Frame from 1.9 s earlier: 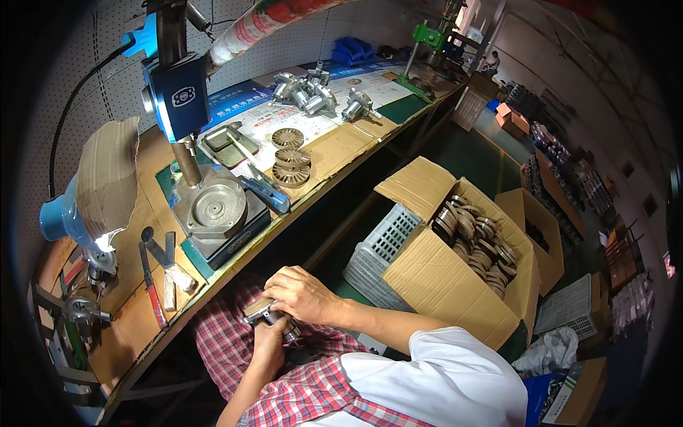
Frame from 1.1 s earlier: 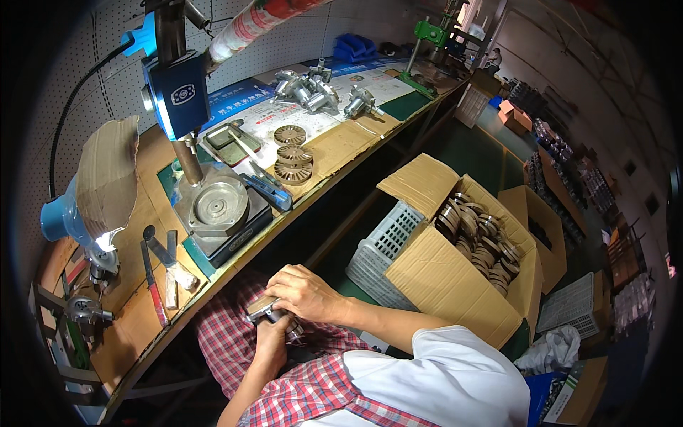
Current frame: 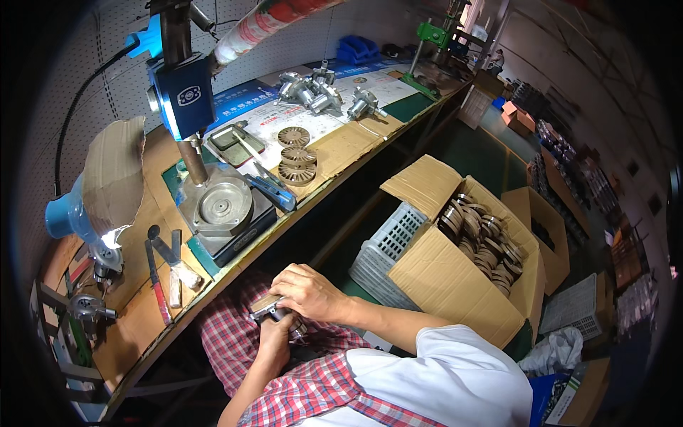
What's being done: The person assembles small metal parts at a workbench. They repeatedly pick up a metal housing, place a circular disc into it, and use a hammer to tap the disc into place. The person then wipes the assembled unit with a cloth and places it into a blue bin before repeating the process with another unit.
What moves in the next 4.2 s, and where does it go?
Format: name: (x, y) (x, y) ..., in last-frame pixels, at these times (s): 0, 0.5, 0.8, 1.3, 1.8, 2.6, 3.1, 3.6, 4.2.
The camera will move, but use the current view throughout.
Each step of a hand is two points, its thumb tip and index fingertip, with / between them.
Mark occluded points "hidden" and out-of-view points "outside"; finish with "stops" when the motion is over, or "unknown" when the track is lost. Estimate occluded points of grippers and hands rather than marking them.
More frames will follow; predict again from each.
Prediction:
metal housing with fitted tan impeller: (271, 310) (261, 296) (258, 293) (261, 288) (266, 295) (264, 290) (267, 291) (284, 313) (277, 347)
left hand: (296, 315)/(288, 304) (282, 309)/(275, 294) (280, 308)/(276, 295) (280, 303)/(277, 294) (287, 310)/(283, 299) (287, 300)/(286, 292) (289, 302)/(283, 290) (287, 338)/(274, 302) (241, 330)/(250, 337)
right hand: (281, 304)/(276, 293) (278, 303)/(268, 267) (274, 299)/(264, 263) (540, 208)/(482, 232) (319, 242)/(306, 268) (288, 274)/(284, 260) (277, 298)/(264, 256) (292, 268)/(284, 298) (271, 310)/(286, 330)

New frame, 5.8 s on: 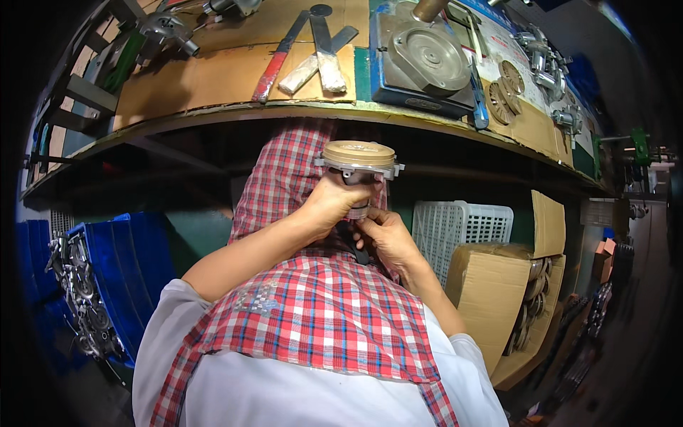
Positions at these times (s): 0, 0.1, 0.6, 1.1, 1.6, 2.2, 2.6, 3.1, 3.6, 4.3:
metal housing with fitted tan impeller: (360, 165) (358, 165) (356, 167) (355, 166) (361, 166) (362, 165) (359, 163) (383, 159) (619, 121) (573, 95)
left hand: (379, 189)/(374, 177) (378, 187)/(374, 177) (373, 190)/(372, 179) (374, 185)/(374, 173) (385, 187)/(376, 176) (384, 187)/(376, 177) (382, 186)/(376, 175) (384, 194)/(389, 171) (379, 191)/(386, 137) (245, 73)/(244, 47)
right hand: (356, 217)/(350, 220) (356, 220)/(351, 222) (348, 222)/(351, 217) (354, 228)/(356, 222) (352, 222)/(350, 219) (352, 220)/(350, 220) (349, 219)/(349, 216) (365, 208)/(387, 168) (597, 136)/(618, 143) (528, 77)/(553, 83)

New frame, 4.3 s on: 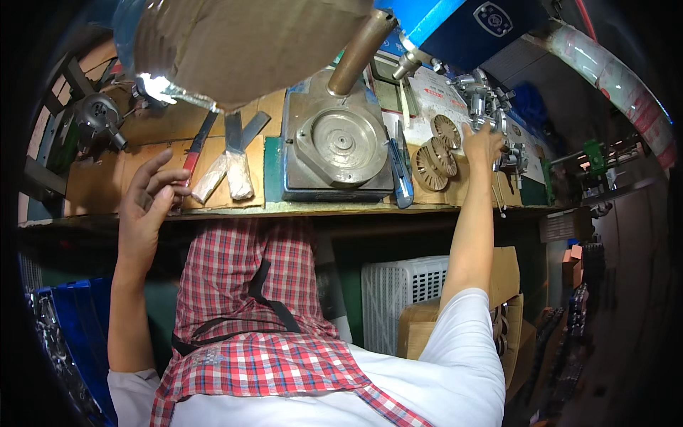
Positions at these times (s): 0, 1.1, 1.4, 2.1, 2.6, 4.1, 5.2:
metal housing with spout and wire: (99, 117) (109, 112) (93, 116) (102, 209) (256, 230) (266, 233) (352, 165)
thin pale-handled brush: (404, 104) (404, 104) (401, 93) (400, 102) (361, 221) (420, 94) (403, 103)
left hand: (169, 187)/(169, 153) (114, 133)/(100, 116) (93, 132)/(84, 118) (121, 224)/(132, 184) (260, 255)/(255, 233) (277, 270)/(280, 246) (304, 209)/(302, 170)
right hand: (462, 124)/(490, 124) (421, 114)/(421, 117) (408, 101)/(410, 97) (401, 91)/(401, 87) (385, 253)/(384, 231) (429, 106)/(428, 94) (340, 166)/(375, 134)

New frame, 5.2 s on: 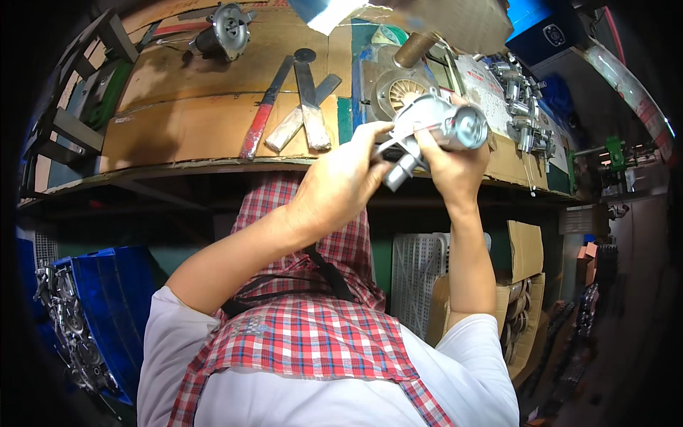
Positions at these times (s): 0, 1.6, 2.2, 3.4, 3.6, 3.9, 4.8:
metal housing with spout and wire: (432, 128) (427, 91) (438, 104) (431, 115) (431, 115) (431, 115) (422, 104)
long tape-wrapped press lever: (638, 98) (612, 166) (599, 191) (546, 173) (541, 172) (565, 175) (644, 104)
left hand: (384, 167)/(388, 127) (448, 99)/(416, 65) (458, 103)/(430, 68) (509, 376)/(531, 341) (501, 372)/(523, 337) (513, 387)/(553, 357) (321, 166)/(327, 134)
right hand: (417, 129)/(451, 103) (636, 326)/(657, 289) (590, 343)/(606, 299) (536, 347)/(556, 297) (538, 349)/(555, 299) (566, 367)/(584, 306) (425, 83)/(441, 76)

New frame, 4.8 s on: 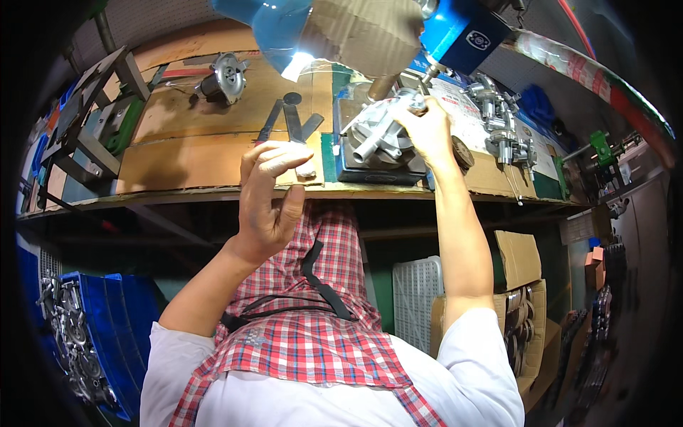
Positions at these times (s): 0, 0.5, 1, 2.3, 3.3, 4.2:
metal housing with spout and wire: (384, 128) (368, 213) (356, 239) (347, 250) (383, 120) (388, 131)
tan finned impeller disc: hidden (370, 187) (358, 214) (346, 232) hidden hidden
left hand: (299, 182)/(302, 156) (369, 216)/(380, 204) (365, 247)/(367, 232) (349, 266)/(366, 248) (328, 139)/(331, 126) (376, 151)/(374, 121)
right hand: (391, 112)/(406, 103) (377, 246)/(366, 242) (357, 285)/(349, 286) (359, 282)/(352, 273) (382, 110)/(399, 106) unknown

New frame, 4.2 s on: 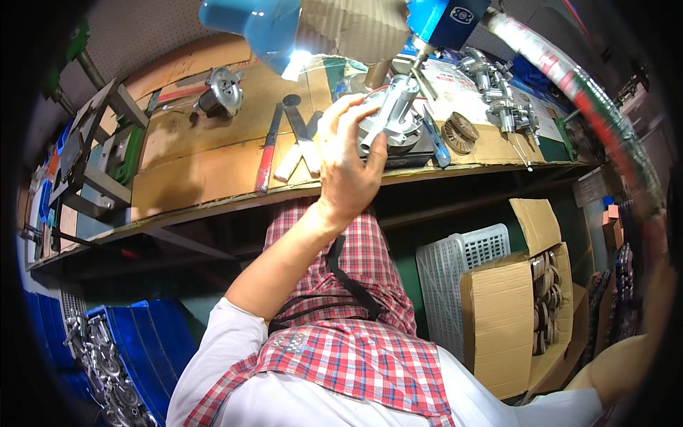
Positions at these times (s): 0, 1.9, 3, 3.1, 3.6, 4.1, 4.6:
metal housing with spout and wire: (393, 115) (388, 118) (386, 182) (379, 187) (373, 224) (370, 236) (359, 240)
tan finned impeller disc: hidden hidden (383, 158) (375, 165) (369, 201) (366, 215) (355, 218)
long tape-wrapped press lever: hidden (599, 49) (572, 34) (572, 34) hidden hidden hidden
left hand: (384, 137)/(378, 109) (368, 205)/(374, 174) (396, 204)/(401, 194) (402, 210)/(402, 197) (392, 236)/(388, 224) (380, 244)/(387, 235) (372, 253)/(381, 240)

